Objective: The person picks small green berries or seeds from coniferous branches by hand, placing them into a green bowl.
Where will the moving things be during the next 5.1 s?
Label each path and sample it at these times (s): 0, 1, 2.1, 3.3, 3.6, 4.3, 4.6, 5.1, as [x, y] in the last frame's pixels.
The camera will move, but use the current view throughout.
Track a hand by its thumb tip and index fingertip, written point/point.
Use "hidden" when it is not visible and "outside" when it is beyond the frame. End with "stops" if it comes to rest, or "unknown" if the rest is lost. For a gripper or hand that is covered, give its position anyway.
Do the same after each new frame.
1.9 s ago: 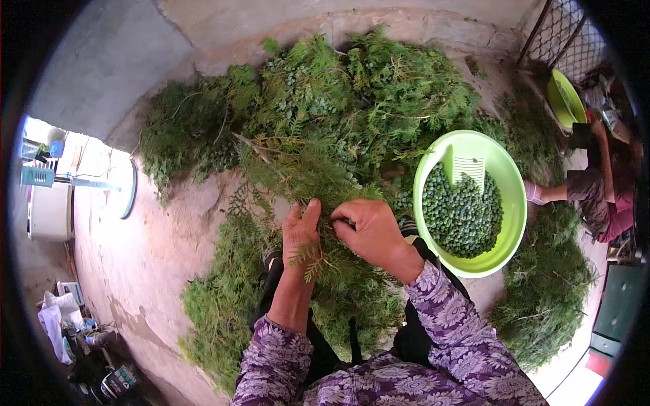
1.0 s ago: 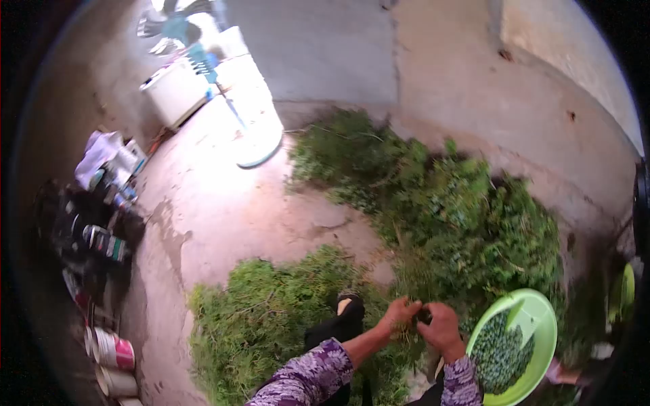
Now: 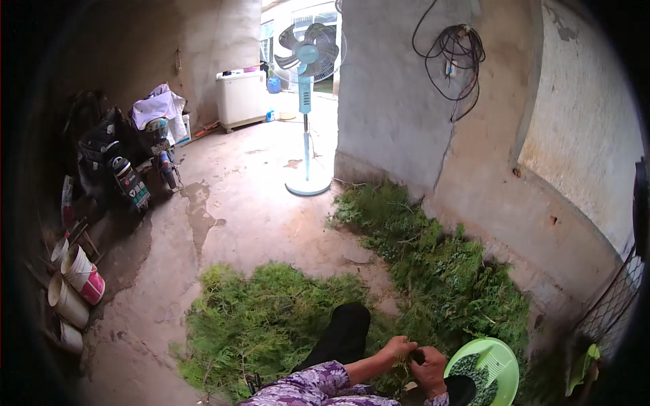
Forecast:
green conifer branch: [414, 333] [426, 340] [435, 337] [434, 335] [430, 334] [444, 332] [454, 333] [445, 325]
left hand: [418, 341]/[412, 348] [429, 349]/[420, 352] [435, 352]/[424, 345] [428, 348]/[419, 350] [427, 348]/[418, 348] [434, 355]/[425, 337] [435, 360]/[441, 347] [430, 345]/[421, 328]
right hand: [413, 361]/[418, 351] [425, 363]/[427, 361] [429, 366]/[433, 361] [424, 364]/[428, 358] [426, 362]/[431, 357] [439, 357]/[436, 359] [441, 356]/[437, 356] [485, 346]/[482, 344]

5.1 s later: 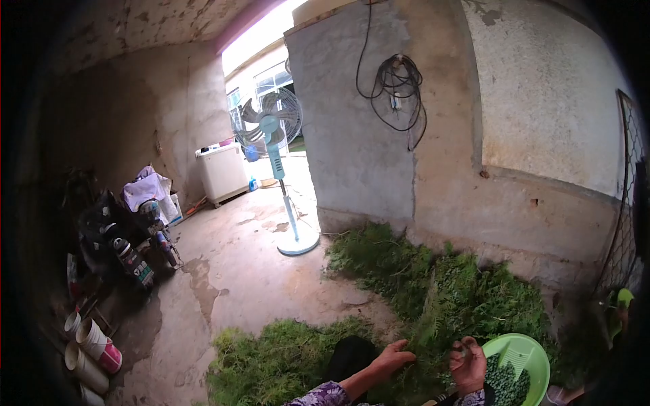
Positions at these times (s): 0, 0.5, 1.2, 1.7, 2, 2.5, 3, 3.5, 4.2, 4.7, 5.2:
green conifer branch: [429, 335] [412, 325] [443, 338] [443, 329] [435, 332] [418, 328] [408, 331] [379, 321] [416, 319] [423, 322] [424, 324]
left hand: [415, 355]/[408, 343] [405, 341]/[398, 330] [423, 357]/[430, 348] [419, 350]/[423, 335] [423, 358]/[418, 335] [413, 356]/[409, 349] [417, 360]/[416, 353] [401, 341]/[405, 339] [411, 352]/[411, 347] [419, 354]/[420, 354] [410, 362]/[411, 352]
right hand: [474, 343]/[470, 342] [528, 339]/[532, 335] [461, 344]/[466, 319] [442, 331]/[452, 315] [438, 333]/[451, 316] [409, 346]/[418, 326] [399, 355]/[401, 340] [391, 346]/[393, 333] [416, 356]/[416, 352] [420, 359]/[421, 356] [416, 360]/[417, 358]

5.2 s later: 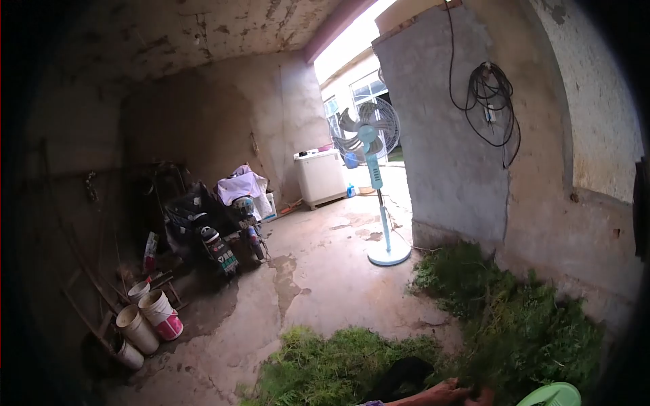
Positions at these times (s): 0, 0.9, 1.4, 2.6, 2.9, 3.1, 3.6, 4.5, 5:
green conifer branch: [487, 357] [486, 357] [490, 354] [476, 363] [475, 360] [475, 360] [475, 360] [475, 362] [482, 360]
left hand: [461, 393]/[466, 383] [466, 391]/[466, 387] [471, 387]/[464, 395] [464, 358]/[464, 371] [466, 361]/[463, 372] [466, 362]/[463, 372] [466, 369]/[455, 384] [460, 357]/[463, 374] [473, 368]/[460, 382]

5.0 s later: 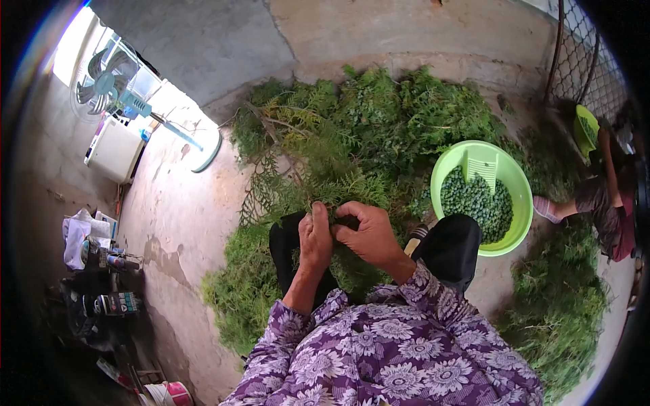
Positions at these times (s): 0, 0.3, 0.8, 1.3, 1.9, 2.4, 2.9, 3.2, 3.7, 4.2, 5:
green conifer branch: [325, 185] [327, 182] [304, 183] [318, 192] [327, 194] [330, 194] [325, 201] [315, 206] [319, 209] [331, 207] [337, 206]
left hand: [320, 203]/[325, 223] [324, 203]/[328, 223] [291, 190]/[305, 203] [286, 193]/[303, 201] [301, 194]/[320, 200] [306, 194]/[323, 202] [298, 191]/[313, 199] [280, 192]/[293, 201] [284, 193]/[300, 200] [297, 191]/[314, 198] [315, 195]/[333, 204]
right hand: [339, 228]/[340, 215] [342, 227]/[343, 212] [363, 243]/[359, 242] [362, 214]/[360, 213] [343, 222]/[341, 206] [342, 222]/[340, 208] [344, 245]/[344, 239] [368, 218]/[355, 225] [446, 180]/[450, 172] [384, 230]/[381, 219] [345, 241]/[344, 226]

